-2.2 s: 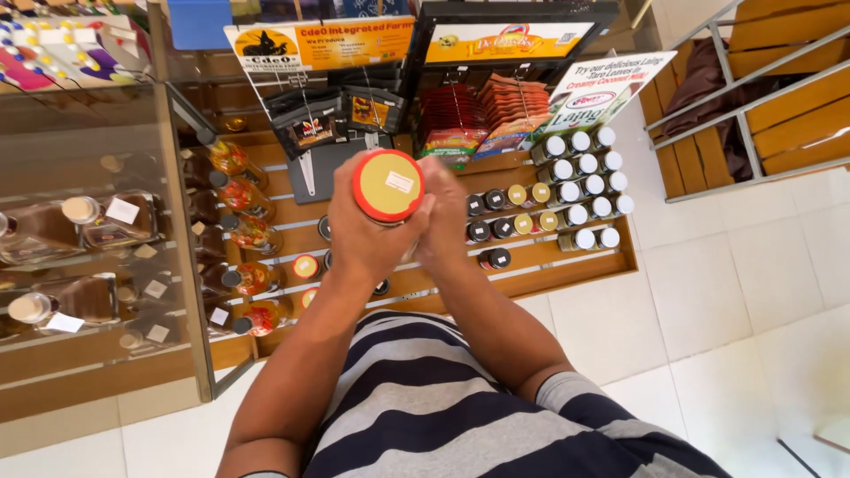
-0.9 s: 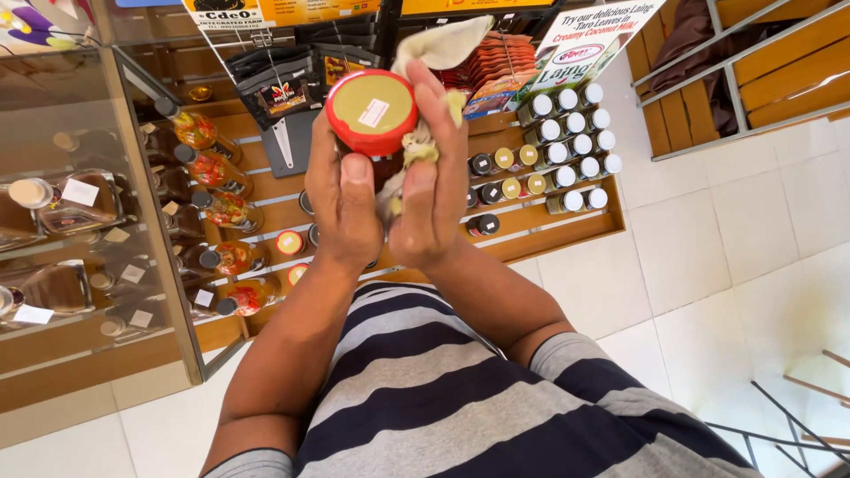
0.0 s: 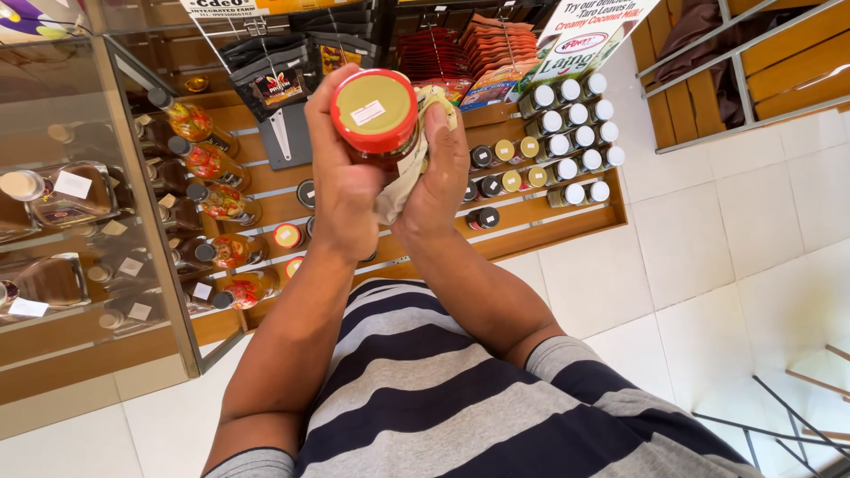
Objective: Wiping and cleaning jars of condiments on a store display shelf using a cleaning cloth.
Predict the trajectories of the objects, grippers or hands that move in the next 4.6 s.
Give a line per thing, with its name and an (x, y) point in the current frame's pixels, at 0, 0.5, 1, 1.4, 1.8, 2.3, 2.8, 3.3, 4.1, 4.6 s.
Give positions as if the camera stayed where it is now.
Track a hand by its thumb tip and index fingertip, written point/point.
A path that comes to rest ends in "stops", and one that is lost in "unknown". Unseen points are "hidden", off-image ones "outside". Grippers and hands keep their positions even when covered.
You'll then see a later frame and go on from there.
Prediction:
glass jar with red and gold lid: (376, 121) (357, 131) (301, 122) (271, 135) (259, 127) (262, 166) (282, 196) (287, 203) (295, 214) (295, 214)
pale yellow cleaning cloth: (414, 153) (412, 157) (368, 182) (335, 215) (320, 190) (309, 197) (314, 253) (309, 252) (314, 258) (315, 259)
left hand: (386, 154)/(353, 77) (416, 153)/(367, 98) (349, 132)/(295, 90) (288, 142)/(239, 89) (272, 149)/(221, 105) (275, 182)/(250, 171) (281, 218)/(271, 182) (284, 230)/(278, 197) (291, 235)/(286, 208) (293, 234)/(286, 207)
right hand: (443, 112)/(420, 96) (421, 105)/(389, 93) (379, 121)/(349, 122) (347, 131)/(297, 156) (328, 147)/(285, 112) (285, 177)/(281, 172) (296, 243)/(299, 216) (295, 247)/(300, 218) stops

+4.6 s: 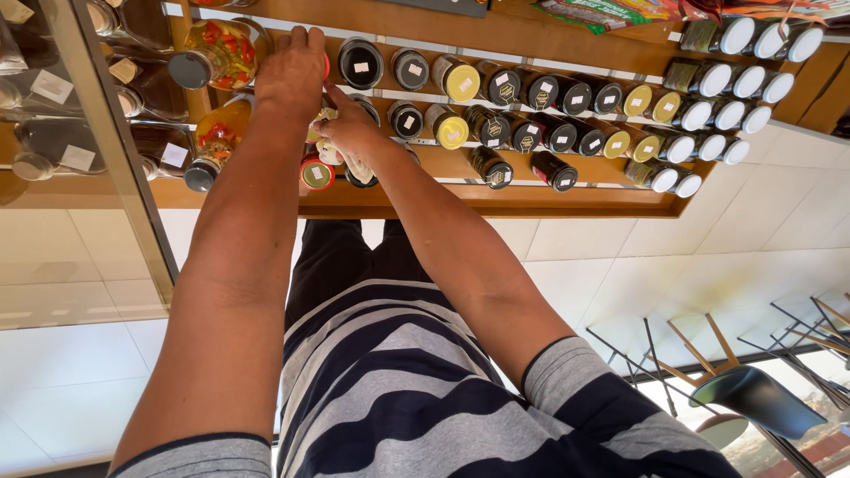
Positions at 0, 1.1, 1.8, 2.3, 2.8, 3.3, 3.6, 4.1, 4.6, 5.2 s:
glass jar with red and gold lid: (324, 66) hidden (259, 50) (259, 50) (259, 50) (259, 50) (259, 50) (259, 50) hidden hidden
pale yellow cleaning cloth: (336, 146) (337, 153) (368, 179) (358, 186) (280, 215) (244, 182) (230, 200) (236, 271) outside outside
black-capped bottle of chili vinegar: (219, 138) (219, 138) (219, 138) (219, 138) (219, 138) (242, 168) (242, 184) (198, 268) (175, 303) (172, 321)
left hand: (309, 88)/(309, 42) (312, 96)/(308, 19) unknown
right hand: (315, 125)/(324, 78) (314, 128)/(320, 81) (342, 169)/(338, 150) (340, 178)/(332, 158) (284, 225)/(260, 180) (237, 199)/(234, 176) (225, 214)/(229, 200) (258, 300)/(249, 270) outside outside

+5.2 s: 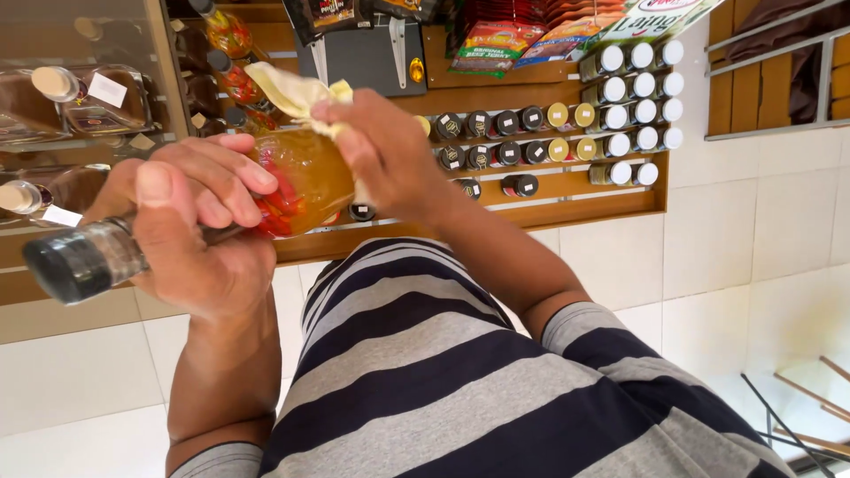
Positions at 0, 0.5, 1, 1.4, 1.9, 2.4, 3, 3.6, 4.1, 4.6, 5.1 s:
pale yellow cleaning cloth: (312, 104) (382, 180) (371, 147) (381, 156) (399, 204) (434, 145) (317, 124) (396, 189) (395, 206) (466, 99) (339, 98)
black-capped bottle of chili vinegar: (252, 197) (277, 184) (256, 178) (269, 193) (268, 156) (225, 139) (232, 170) (265, 198) (251, 125) (254, 124) (258, 138)
left hand: (148, 175)/(205, 218) (97, 191)/(159, 216) (141, 178)/(194, 214) (170, 170)/(212, 220) (148, 96)/(180, 147) outside/(69, 121) (111, 144)/(147, 177) (162, 207)/(161, 253) (135, 111)/(160, 151) (42, 20)/(122, 112) (114, 82)/(166, 131)
right hand: (349, 123)/(326, 102) (389, 91)/(361, 103) (360, 194)/(365, 144) (347, 119)/(354, 134) (403, 126)/(340, 136) (432, 131)/(410, 89) (318, 106)/(302, 82) (324, 112)/(323, 130) (396, 119)/(362, 120) (476, 105)/(465, 76) (333, 69)/(332, 52)

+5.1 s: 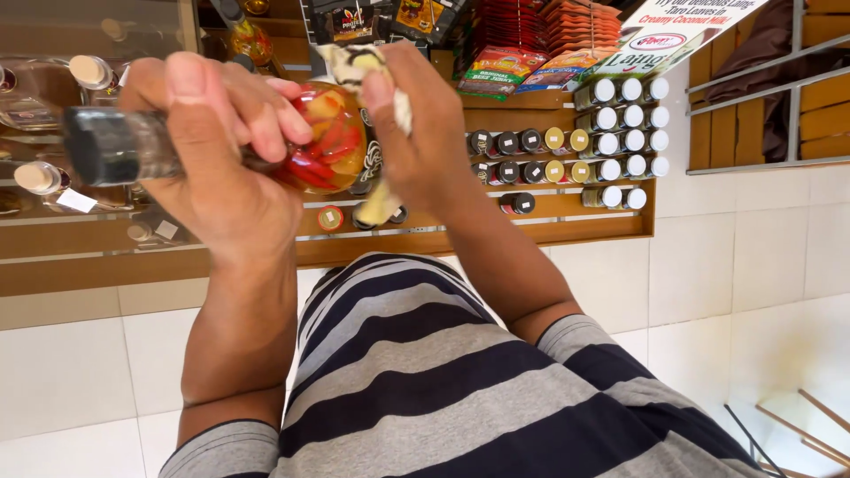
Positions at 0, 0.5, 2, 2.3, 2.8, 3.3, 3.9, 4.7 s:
pale yellow cleaning cloth: (372, 106) (371, 128) (396, 200) (405, 181) (392, 82) (569, 18) (616, 58) (432, 43)
black-capped bottle of chili vinegar: (292, 139) (284, 164) (350, 100) (333, 103) (380, 46) (413, 125) (424, 165) (406, 134)
left hand: (186, 76)/(220, 125) (185, 104)/(214, 165) (411, 223)/(321, 40) (407, 171)/(360, 85) (429, 143)/(373, 51) (438, 182)/(397, 86) (450, 198)/(408, 106) (432, 182)/(385, 86)
right hand: (371, 80)/(368, 64) (381, 135)/(362, 85) (417, 116)/(370, 99) (430, 121)/(398, 104) (353, 126)/outside (618, 66)/outside (762, 89)/(680, 11) (508, 49)/outside

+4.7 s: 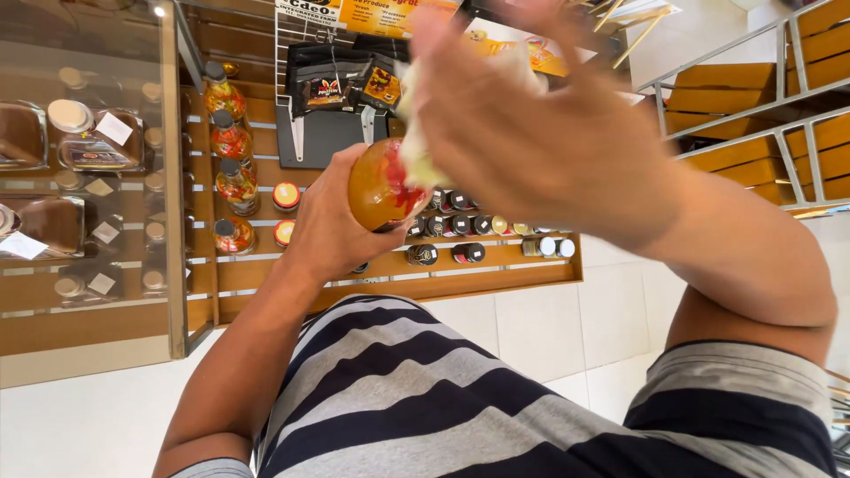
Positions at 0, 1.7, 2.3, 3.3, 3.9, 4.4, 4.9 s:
pale yellow cleaning cloth: (432, 119) hidden (326, 251) (276, 270) (274, 261) (272, 259) (280, 266)
black-capped bottle of chili vinegar: (388, 183) (299, 200) (256, 252) (232, 256) (239, 248) (242, 253) (241, 255)
left hand: (410, 224)/(371, 144) (322, 200)/(308, 212) (228, 234)/(231, 258) (236, 250)/(238, 262) (240, 236)/(242, 248) (245, 238)/(244, 250) (258, 246)/(237, 240)

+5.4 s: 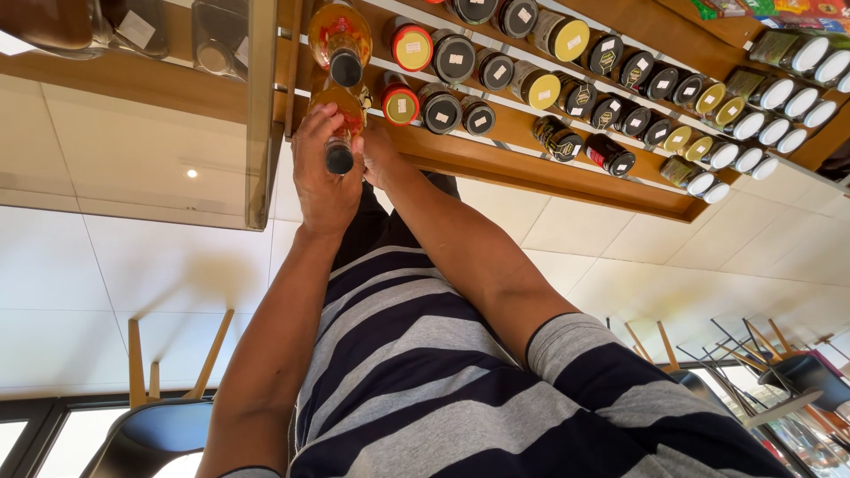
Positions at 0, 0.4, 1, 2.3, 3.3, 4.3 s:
pale yellow cleaning cloth: (365, 104) (361, 155) (413, 135) (378, 84) (468, 112) outside
black-capped bottle of chili vinegar: (337, 119) (343, 136) (343, 136) (343, 136) hidden hidden
black-capped bottle of chili vinegar: (340, 41) (340, 41) (340, 41) (328, 55) (402, 160) (556, 236)
left hand: (359, 142)/(338, 116) (357, 224)/(317, 188) (381, 88)/(337, 16) (389, 87)/(369, 88) (554, 307)/(496, 326) outside
right hand: (341, 120)/(330, 116) (351, 147)/(348, 144) (402, 127)/(397, 106) (362, 66)/(358, 42) (479, 82)/(447, 66) outside

